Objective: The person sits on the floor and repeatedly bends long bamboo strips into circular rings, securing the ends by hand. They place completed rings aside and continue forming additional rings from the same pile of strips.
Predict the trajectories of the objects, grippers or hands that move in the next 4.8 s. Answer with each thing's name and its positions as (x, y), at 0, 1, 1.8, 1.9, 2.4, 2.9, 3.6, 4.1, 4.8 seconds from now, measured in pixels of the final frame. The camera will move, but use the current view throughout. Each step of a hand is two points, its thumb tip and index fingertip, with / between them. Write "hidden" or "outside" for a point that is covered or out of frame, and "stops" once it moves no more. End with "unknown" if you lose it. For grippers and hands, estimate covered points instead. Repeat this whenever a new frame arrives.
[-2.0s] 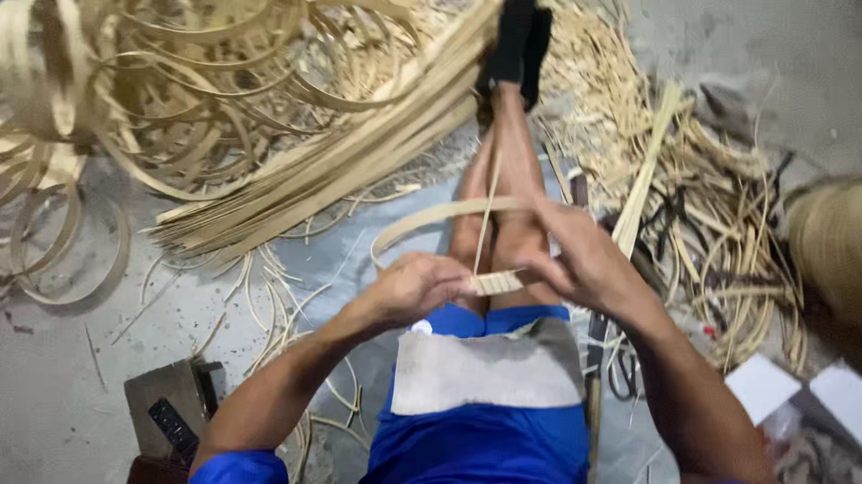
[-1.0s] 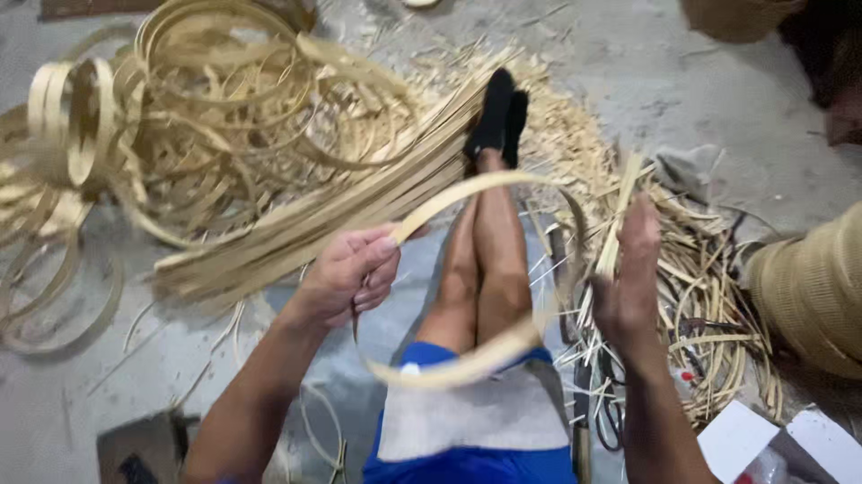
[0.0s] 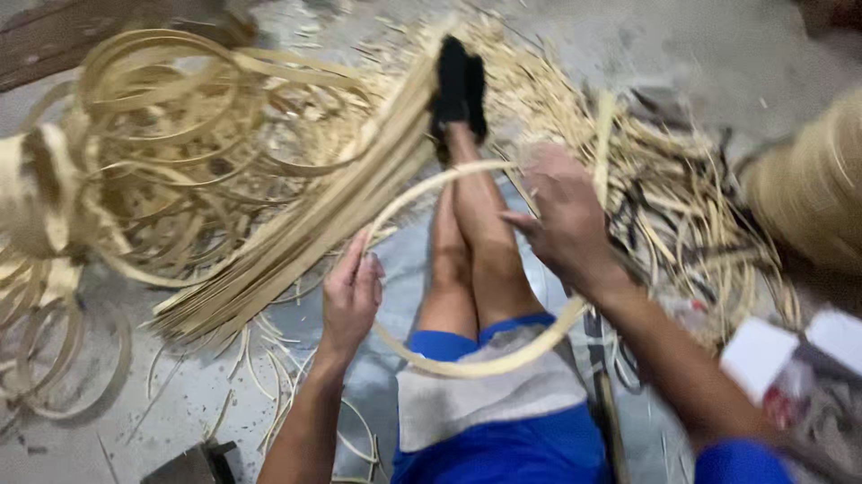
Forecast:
bamboo ring: (471, 269) (483, 224) (59, 127) (85, 139) stops
wide flat bamboo strip: hidden hidden hidden hidden hidden (321, 274) (332, 269) (509, 273) (511, 282)
left hand: (368, 261)/(365, 229) (378, 271)/(382, 248) (167, 196)/(189, 188) (257, 208)/(273, 206) (301, 238)/(325, 239) (331, 251)/(325, 247) (306, 301)/(307, 305) (422, 306)/(435, 285) (298, 303)/(303, 290)
right hand: (511, 218)/(530, 174) (576, 191)/(579, 165) (549, 255)/(528, 254) (549, 256)/(527, 257) (561, 282)/(541, 278) (565, 280)/(543, 274) (570, 256)/(559, 253) (557, 249)/(545, 242) (637, 263)/(629, 257)

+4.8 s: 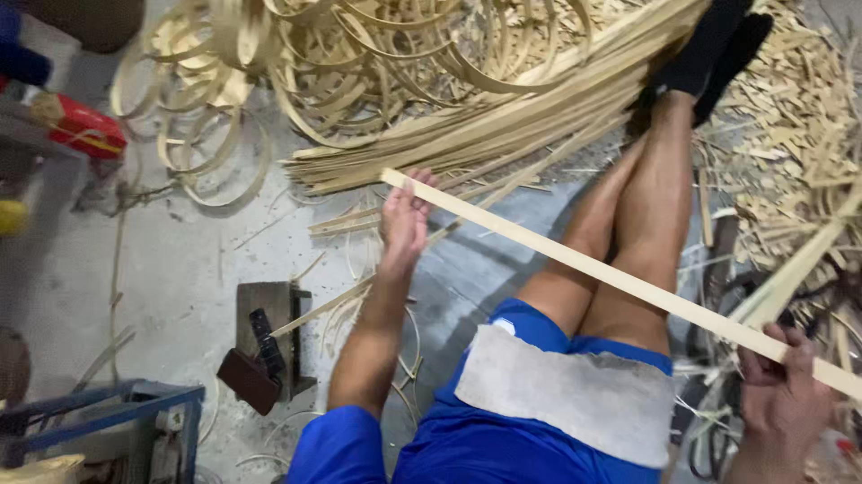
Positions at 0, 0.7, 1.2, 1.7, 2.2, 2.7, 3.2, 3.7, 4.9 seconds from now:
wide flat bamboo strip: (633, 285) (631, 317) (561, 313) (607, 379) (586, 360) (604, 367) (639, 378) (639, 379) (625, 363)
thin bamboo binding strip: hidden hidden hidden hidden hidden hidden hidden (691, 357) (649, 464)
left hand: (403, 185)/(412, 174) (339, 183)/(341, 167) (291, 217)/(288, 194) (473, 190)/(480, 182) (605, 365)/(623, 354) (612, 364)/(626, 347) (583, 341)/(602, 321) (589, 334)/(603, 315) (599, 366)/(641, 340)
right hand: (802, 349)/(793, 334) outside unknown

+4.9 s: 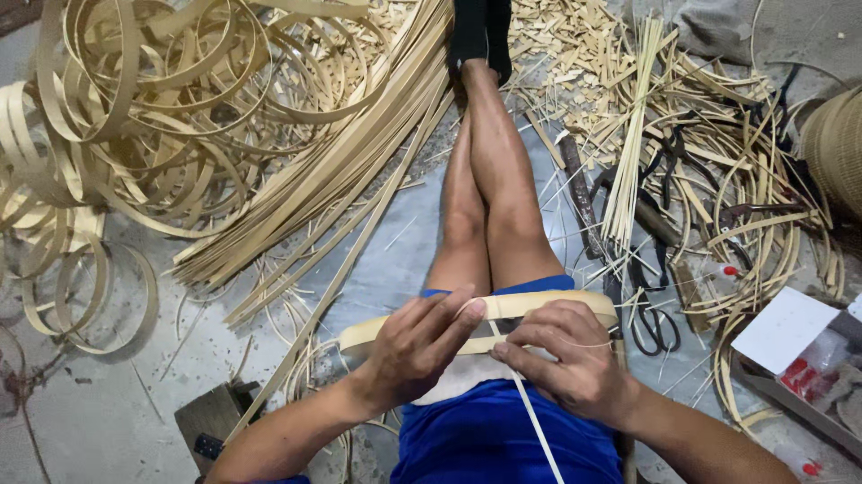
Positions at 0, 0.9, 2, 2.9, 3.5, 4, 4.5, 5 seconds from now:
wide flat bamboo strip: (478, 323) (472, 328) (464, 330) (475, 331) (485, 336) (484, 324) (435, 312) (447, 207)
thin bamboo binding strip: (525, 397) (446, 276) (481, 404) (447, 272) (407, 218) (465, 390) (429, 312) (446, 256)
left hand: (463, 336)/(477, 298) (452, 334)/(482, 307) (466, 331)/(445, 312) (459, 336)/(469, 299) (471, 344)/(462, 309) (457, 303)/(456, 279) (411, 259)/(424, 242) (420, 242)/(420, 220)
right hand: (513, 368)/(500, 347) (512, 355)/(480, 334) (472, 348)/(459, 329) (445, 275)/(460, 286) (447, 281)/(459, 279) (476, 370)/(453, 343) (454, 279)/(449, 264) (476, 285)/(468, 270)

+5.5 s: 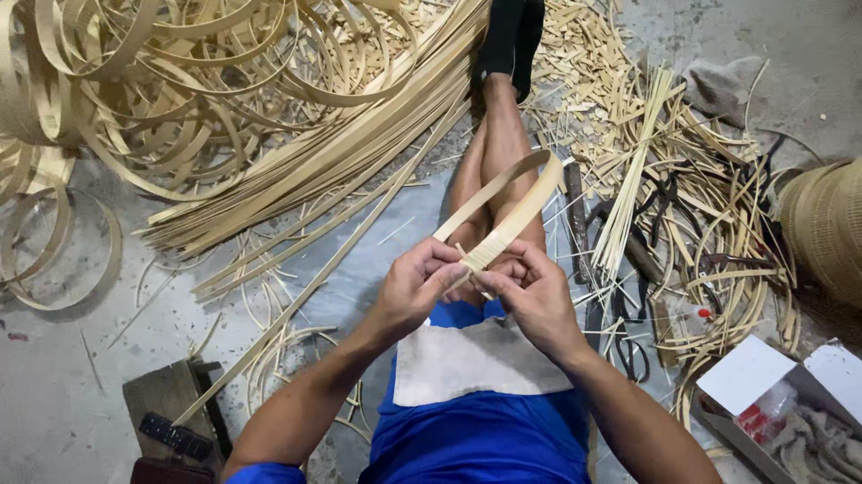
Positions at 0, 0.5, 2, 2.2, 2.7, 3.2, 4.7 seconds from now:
wide flat bamboo strip: (482, 226) (507, 241) (464, 163) (489, 216) (470, 184) (511, 258) (557, 292)
thin bamboo binding strip: (471, 266) hidden (564, 305) (584, 269) (622, 201) hidden hidden
left hand: (458, 269)/(462, 262) (470, 278)/(475, 270) (429, 242)/(437, 225) (432, 242)/(443, 222) (394, 192)/(414, 185) (463, 173)/(435, 182) (433, 239)/(437, 199)
right hand: (488, 279)/(489, 253) (490, 277)/(483, 270) (557, 309)/(565, 285) (637, 322)/(772, 214) (604, 231)/(607, 214) (637, 238)/(631, 197) (615, 202)/(632, 174)

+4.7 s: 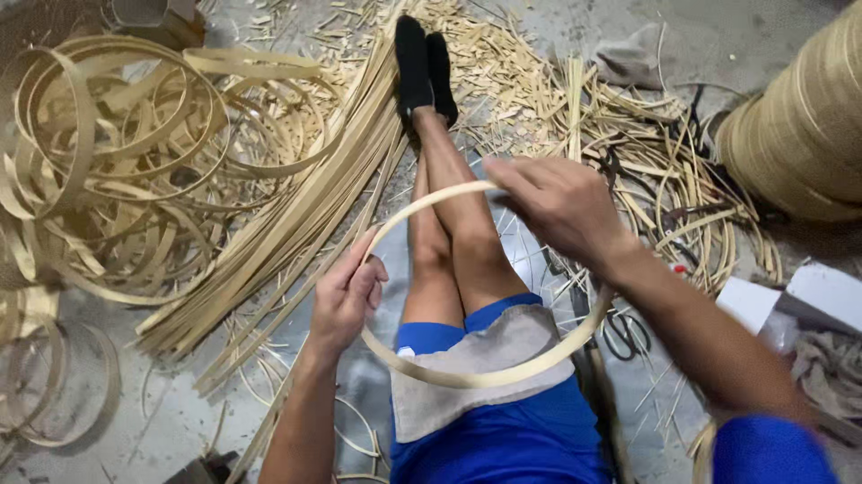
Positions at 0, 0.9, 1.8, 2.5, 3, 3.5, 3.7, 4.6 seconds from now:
wide flat bamboo strip: (482, 285) (437, 174) (416, 320) (418, 232) (415, 219) outside (2, 168) (2, 168)
wide flat bamboo strip: (317, 302) (317, 302) (317, 302) (317, 302) (317, 302) (317, 302) (317, 302) (317, 285)
left hand: (364, 272)/(361, 234) (349, 275)/(369, 256) (378, 248)/(383, 222) (280, 217)/(280, 192) (318, 296)/(319, 267) (17, 286)/(63, 265) (144, 242)/(174, 234) (327, 284)/(316, 277)
right hand: (505, 190)/(511, 161) (549, 194)/(551, 165) (472, 256)/(457, 216) (525, 192)/(518, 154) (518, 203)/(513, 169) (512, 248)/(506, 232) (511, 249)/(504, 239) (547, 268)/(536, 259)

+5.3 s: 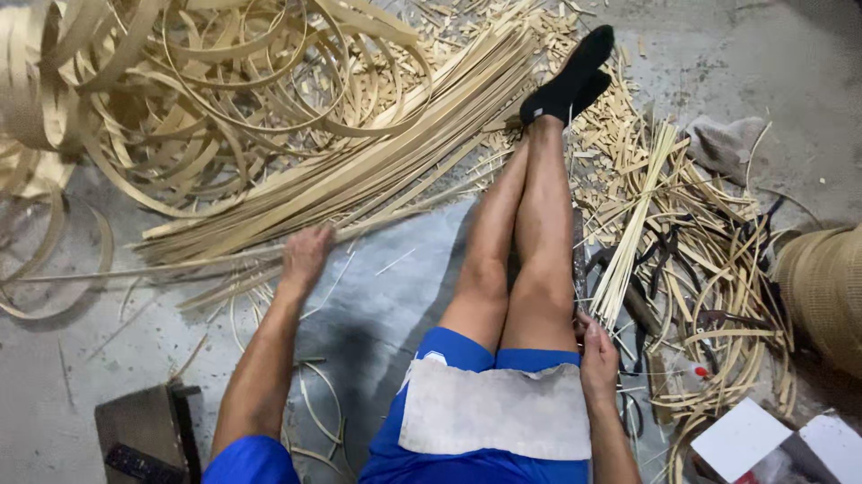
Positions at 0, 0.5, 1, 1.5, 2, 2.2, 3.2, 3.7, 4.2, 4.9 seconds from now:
wide flat bamboo strip: (276, 251) (277, 202) (268, 171) (267, 162) (343, 248) (385, 290) (361, 308) (476, 383) (485, 334) (494, 337)
left hand: (329, 237)/(327, 229) (311, 208)/(318, 199) (321, 203)/(320, 172) (316, 176)/(321, 166) (343, 254)/(343, 249) (392, 293)/(397, 286) (287, 289)/(304, 274) (218, 325)/(225, 307) (298, 224)/(302, 215) (489, 333)/(501, 314)
right hand: (591, 329)/(579, 317) (601, 328)/(585, 317) (599, 326)/(583, 315) (594, 323)/(577, 313) (644, 290)/(627, 268) (673, 272)/(668, 249) (611, 250)/(602, 248) unknown

